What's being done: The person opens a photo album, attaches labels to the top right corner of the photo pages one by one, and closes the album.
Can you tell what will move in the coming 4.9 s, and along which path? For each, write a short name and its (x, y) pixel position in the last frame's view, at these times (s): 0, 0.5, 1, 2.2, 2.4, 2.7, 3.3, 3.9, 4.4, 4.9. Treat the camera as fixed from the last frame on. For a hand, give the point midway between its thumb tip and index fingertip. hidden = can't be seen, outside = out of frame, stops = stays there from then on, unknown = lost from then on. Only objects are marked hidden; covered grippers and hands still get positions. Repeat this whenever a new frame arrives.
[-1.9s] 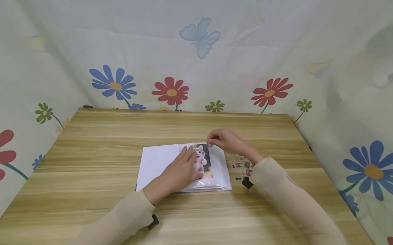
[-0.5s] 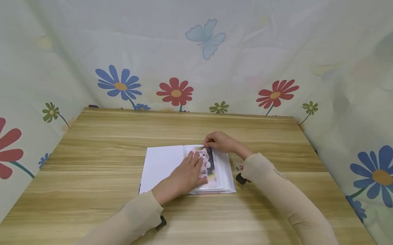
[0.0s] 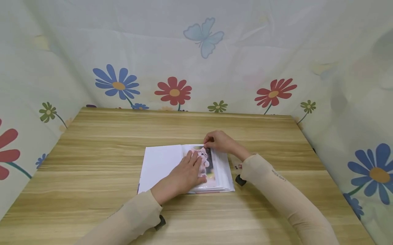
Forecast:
right hand: (200, 145) (202, 141) (204, 149) (202, 148) (204, 145) (206, 144) (201, 154) (201, 147) (201, 153) (201, 150)

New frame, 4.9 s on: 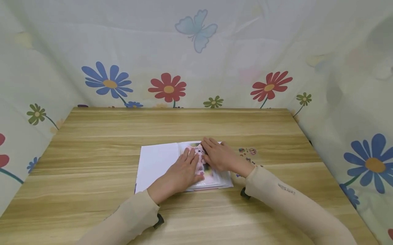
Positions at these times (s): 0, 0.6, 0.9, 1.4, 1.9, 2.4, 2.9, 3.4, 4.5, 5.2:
left hand: (198, 164) (197, 163) (197, 164) (197, 163) (197, 164) (197, 163) (204, 172) (204, 171) (169, 152) (150, 163)
right hand: (198, 147) (199, 143) (199, 153) (198, 149) (198, 147) (200, 145) (208, 142) (208, 143) (202, 148) (202, 148)

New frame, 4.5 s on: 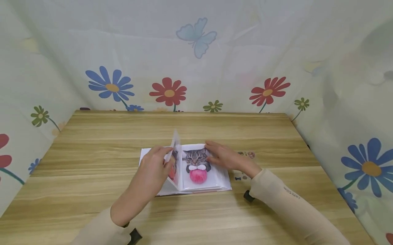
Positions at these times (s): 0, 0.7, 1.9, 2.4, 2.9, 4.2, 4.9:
left hand: (169, 154) (150, 165) (147, 174) (162, 160) (180, 155) (229, 161) (233, 165)
right hand: (202, 151) (202, 151) (201, 151) (213, 142) (228, 141) (244, 152) (244, 152)

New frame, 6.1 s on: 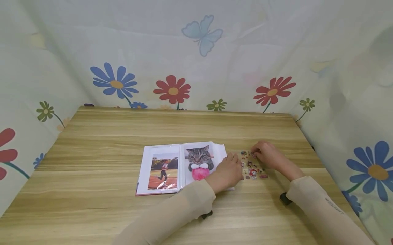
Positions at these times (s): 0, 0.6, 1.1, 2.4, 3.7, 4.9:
small round cartoon sticker: (254, 153) (256, 155) (260, 153) (261, 154) (254, 149) (233, 144)
left hand: (236, 167) (236, 167) (236, 167) (235, 170) (210, 157) (172, 157)
right hand: (248, 152) (252, 153) (256, 153) (257, 151) (250, 146) (228, 140)

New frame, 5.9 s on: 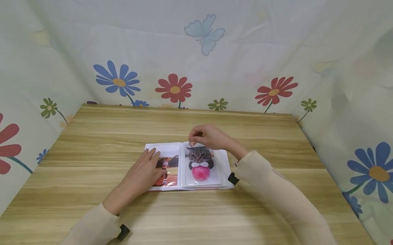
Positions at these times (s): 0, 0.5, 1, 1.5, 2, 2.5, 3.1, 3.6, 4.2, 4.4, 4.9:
small round cartoon sticker: (192, 144) (182, 144) (177, 145) stops
right hand: (187, 141) (177, 140) (173, 142) (172, 143) (170, 145) (170, 138) (173, 154) (173, 155) (173, 152) (172, 153) (168, 157)

